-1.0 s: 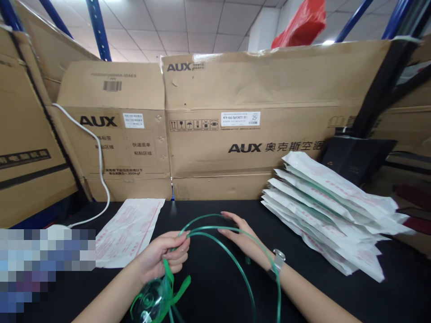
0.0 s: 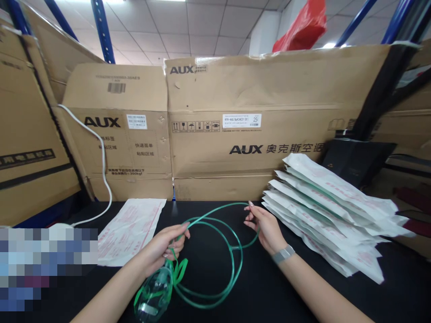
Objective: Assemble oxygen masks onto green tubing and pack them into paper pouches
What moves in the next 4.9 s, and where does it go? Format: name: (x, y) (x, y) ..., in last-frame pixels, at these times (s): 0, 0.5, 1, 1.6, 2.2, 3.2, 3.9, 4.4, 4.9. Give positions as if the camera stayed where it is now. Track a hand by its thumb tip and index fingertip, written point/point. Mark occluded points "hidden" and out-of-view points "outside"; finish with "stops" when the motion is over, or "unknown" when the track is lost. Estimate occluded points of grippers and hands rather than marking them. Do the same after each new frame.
oxygen mask with green tubing: (189, 265) (184, 247) (181, 241) (200, 253) (216, 252) (216, 268) (224, 253) (232, 242) (247, 232)
white paper pouch with pink print: (131, 231) (131, 231) (131, 231) (131, 231) (131, 231) (131, 231) (128, 230) (128, 230) (173, 237)
left hand: (187, 225)/(187, 237) (172, 211)/(169, 223) (158, 210)/(151, 223) (181, 232)/(179, 234) (202, 238)/(200, 240) (168, 227)/(170, 228) (159, 228)/(153, 211) (152, 230)/(159, 219) (155, 233)/(166, 230)
right hand: (249, 204)/(246, 208) (239, 207)/(238, 216) (217, 231)/(215, 233) (208, 237)/(202, 229) (212, 231)/(208, 241) (208, 256)/(215, 267) (221, 236)/(225, 242) (232, 229)/(230, 220) (249, 220)/(246, 210)

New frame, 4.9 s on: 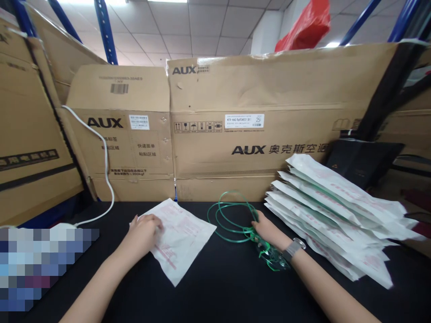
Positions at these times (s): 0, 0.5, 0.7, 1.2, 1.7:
oxygen mask with green tubing: (249, 233) (247, 233) (245, 230) (243, 220) (232, 233)
white paper pouch with pink print: (175, 239) (169, 228) (168, 228) (156, 233) (147, 249)
left hand: (157, 233)/(168, 230) (198, 248)/(192, 229) (193, 239)/(194, 236) (189, 234)/(187, 252) (184, 226)/(179, 249)
right hand: (252, 222)/(249, 211) (251, 222)/(245, 212) (250, 217)/(243, 209) (244, 208)/(241, 198) (240, 220)/(235, 210)

